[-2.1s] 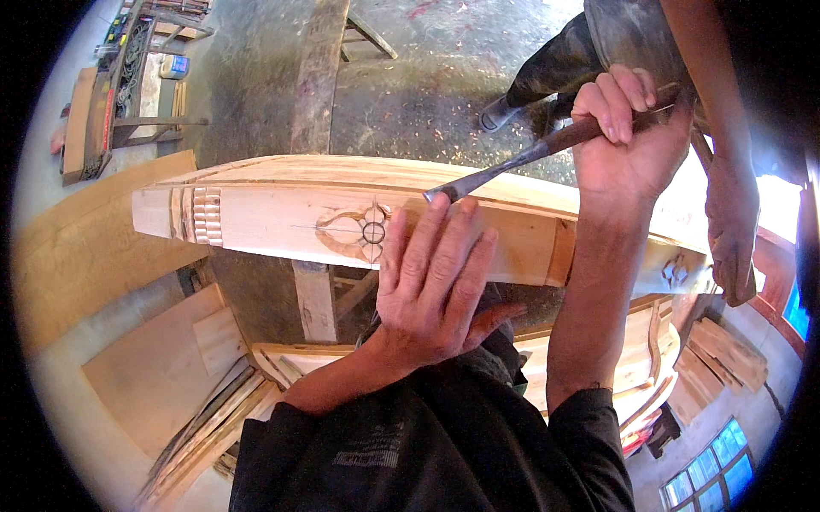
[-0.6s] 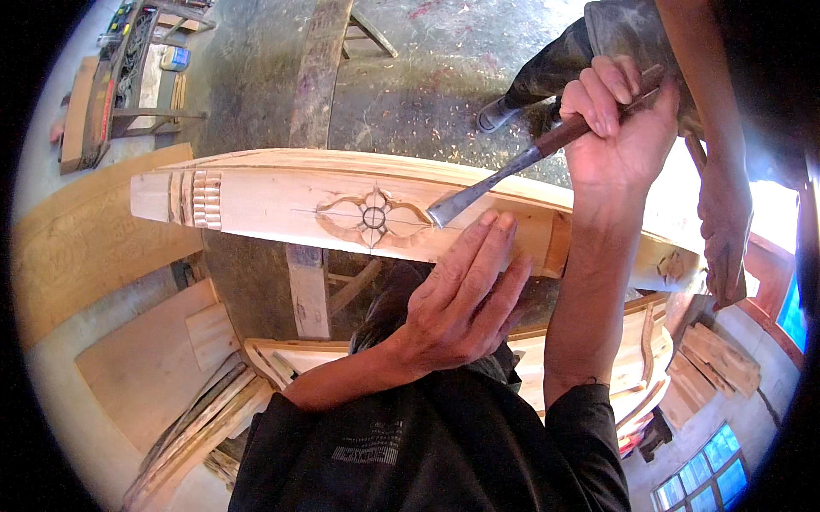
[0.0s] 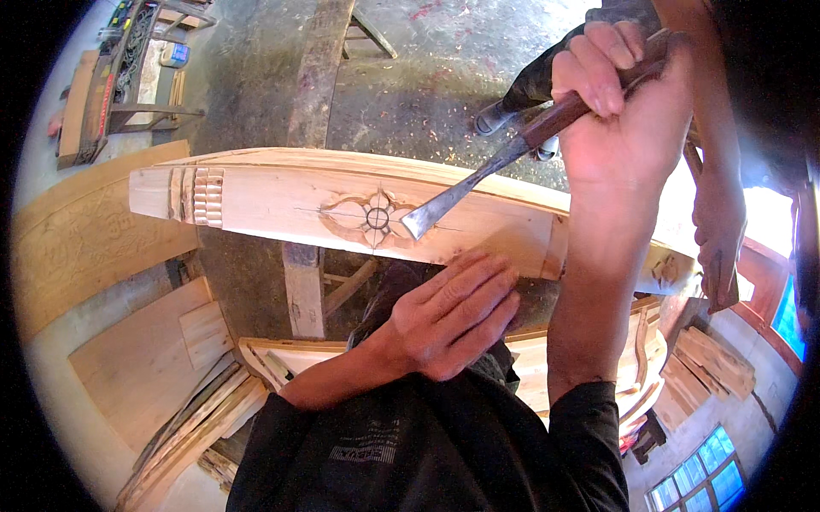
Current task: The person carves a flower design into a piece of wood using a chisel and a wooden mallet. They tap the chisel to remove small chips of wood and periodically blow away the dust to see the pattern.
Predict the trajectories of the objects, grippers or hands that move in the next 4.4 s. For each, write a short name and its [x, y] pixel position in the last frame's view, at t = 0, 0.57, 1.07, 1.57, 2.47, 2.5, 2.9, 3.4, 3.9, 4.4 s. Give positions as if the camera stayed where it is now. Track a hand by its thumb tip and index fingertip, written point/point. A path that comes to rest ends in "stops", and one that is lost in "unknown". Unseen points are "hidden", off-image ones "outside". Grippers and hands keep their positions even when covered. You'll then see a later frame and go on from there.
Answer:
steel chisel with dark wooden handle: [532, 134] [538, 118] [544, 126] [546, 136] [549, 158] [549, 158] [543, 152] [549, 149] [542, 146] [548, 150]
left hand: [504, 322]/[511, 293] [419, 252]/[424, 222] [501, 328]/[513, 313] [588, 244]/[548, 144] [601, 266]/[550, 154] [601, 267]/[550, 155] [596, 267]/[556, 151] [595, 267]/[558, 156] [599, 269]/[553, 153] [597, 266]/[559, 160]
right hand: [667, 28]/[641, 58] [661, 45]/[629, 64] [681, 55]/[649, 80] [687, 62]/[645, 91] [690, 98]/[646, 125] [689, 96]/[646, 124] [678, 83]/[637, 111] [694, 88]/[650, 112] [678, 84]/[634, 108] [683, 92]/[641, 112]

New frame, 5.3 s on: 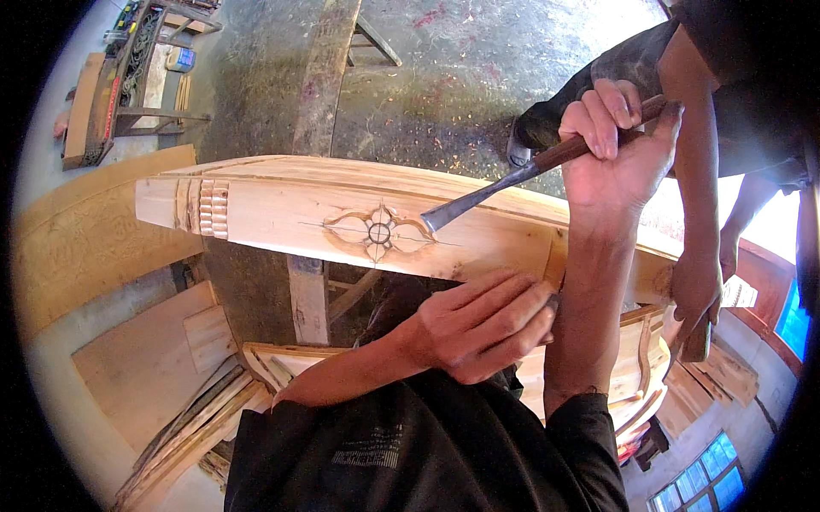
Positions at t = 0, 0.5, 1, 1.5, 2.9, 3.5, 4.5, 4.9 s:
steel chisel with dark wooden handle: [543, 161] [543, 167] [550, 151] [558, 143] [563, 158] [508, 132] [507, 134] [512, 142]
left hand: [534, 332]/[545, 310] [491, 350]/[493, 333] [438, 267]/[402, 221] [422, 238]/[422, 229] [498, 363]/[485, 333] [610, 201]/[516, 67] [536, 137]/[514, 114] [538, 138]/[518, 136]
right hand: [677, 102]/[639, 123] [668, 94]/[636, 121] [676, 100]/[639, 115] [675, 102]/[642, 112] [660, 78]/[632, 101] outside/[609, 53] [606, 9]/[605, 63] [617, 17]/[619, 78]

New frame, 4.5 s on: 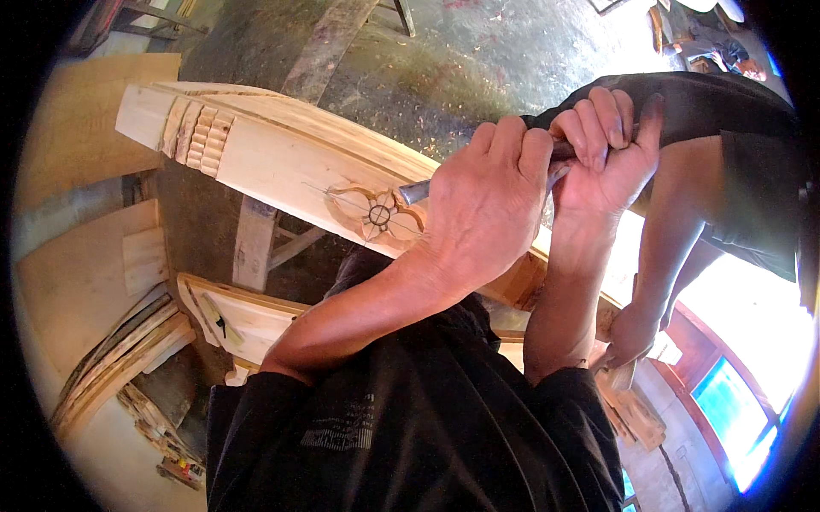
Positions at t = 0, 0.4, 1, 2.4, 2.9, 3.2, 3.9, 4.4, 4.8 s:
steel chisel with dark wooden handle: [523, 161] [526, 171] [524, 180] [532, 185] [524, 188] [531, 200] [534, 188] [530, 180] [522, 177]
left hand: [546, 173]/[538, 149] [549, 175]/[534, 169] [542, 188]/[532, 177] [556, 187]/[538, 183] [549, 182]/[533, 186] [551, 210]/[543, 198] [559, 197]/[545, 188] [559, 181]/[540, 176] [547, 184]/[534, 176]
right hand: [655, 98]/[632, 141] [662, 111]/[638, 160] [650, 134]/[628, 174] [666, 150]/[636, 190] [641, 156]/[617, 195] [648, 164]/[629, 202] [651, 154]/[629, 195] [653, 137]/[628, 177] [642, 130]/[620, 169]

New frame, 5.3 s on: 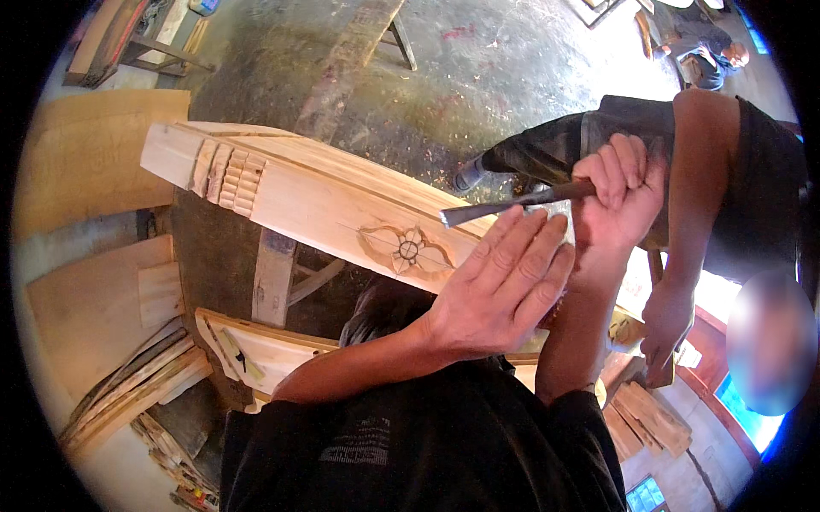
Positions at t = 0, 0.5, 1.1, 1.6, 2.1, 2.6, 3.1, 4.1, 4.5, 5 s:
steel chisel with dark wooden handle: [551, 195] [538, 201] [539, 200] [530, 202] [527, 211] [539, 202] [529, 209] [527, 228] [528, 238] [539, 232]
left hand: [555, 286]/[566, 241] [579, 243]/[560, 179] [593, 256]/[567, 160] [595, 248]/[562, 153] [591, 258]/[570, 167] [596, 272]/[581, 159] [596, 270]/[566, 154] [585, 284]/[575, 173] [582, 287]/[580, 193] [579, 299]/[593, 202]
right hand: [658, 141]/[645, 180] [643, 139]/[626, 184] [647, 139]/[626, 179] [638, 139]/[620, 176] [632, 153]/[614, 192] [649, 136]/[628, 175] [650, 153]/[621, 195] [647, 194]/[617, 231] [634, 209]/[610, 244] [641, 199]/[625, 232]

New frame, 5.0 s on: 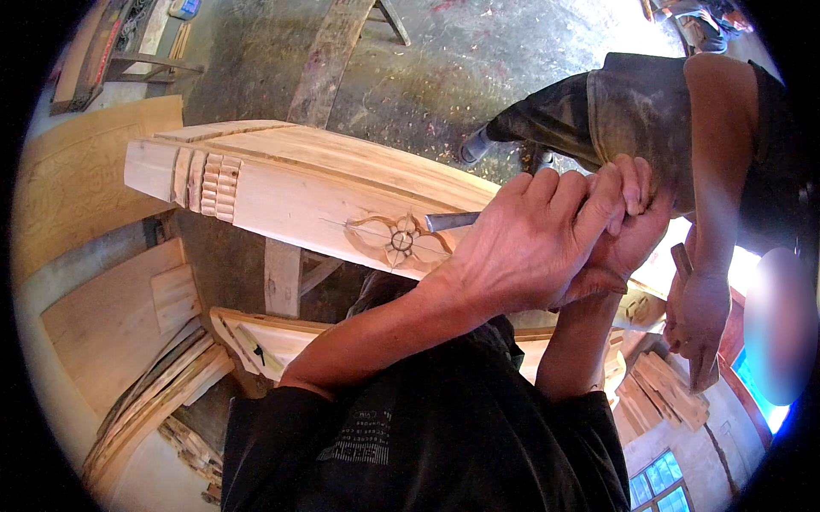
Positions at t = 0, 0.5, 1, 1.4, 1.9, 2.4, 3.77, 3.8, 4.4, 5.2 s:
steel chisel with dark wooden handle: [548, 210] [541, 212] [535, 210] [531, 211] [542, 206] [537, 204] [544, 213] [545, 212] [532, 210] [555, 214]
left hand: [595, 283]/[608, 175] [588, 279]/[599, 168] [600, 276]/[587, 170] [598, 275]/[588, 177] [595, 285]/[605, 164] [594, 283]/[600, 158] [588, 294]/[607, 176] [588, 296]/[608, 177] [599, 293]/[600, 161] [515, 319]/[519, 277]
right hand: [660, 170]/[644, 208] [665, 174]/[636, 214] [644, 162]/[626, 207] [635, 161]/[620, 200] [664, 165]/[642, 206] [665, 164]/[636, 203] [671, 179]/[644, 221] [672, 179]/[644, 221] [652, 174]/[628, 215] [668, 188]/[649, 221]

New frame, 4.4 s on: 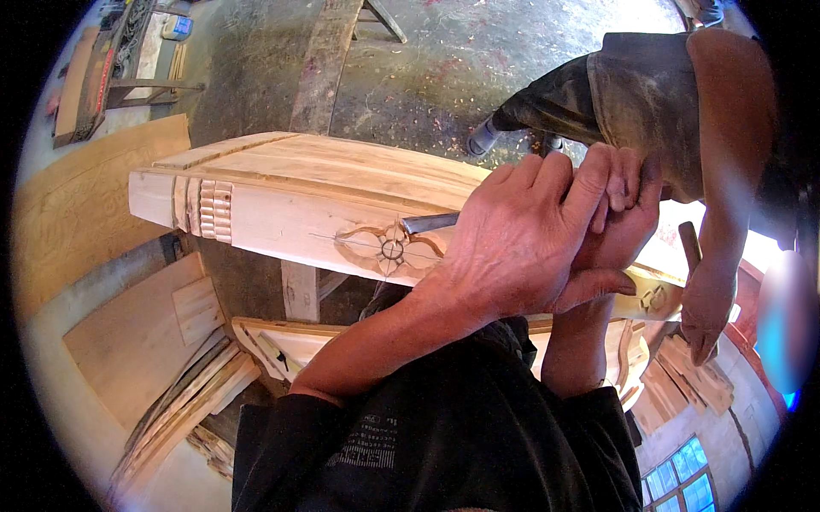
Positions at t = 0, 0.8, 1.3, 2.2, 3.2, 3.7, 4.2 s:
steel chisel with dark wooden handle: [529, 205] [557, 206] [550, 197] [540, 202] [501, 152] [487, 140] [488, 126]
left hand: [604, 288]/[595, 148] [519, 318]/[517, 277] [544, 354]/[549, 316] [586, 291]/[571, 175] [595, 263]/[555, 166] [590, 256]/[549, 149] [586, 245]/[535, 135]
right hand: [656, 156]/[633, 203] [676, 170]/[657, 208] [672, 135]/[664, 179] [663, 138]/[643, 186] [630, 19]/[611, 79] outside/[578, 61] outside/[569, 42]

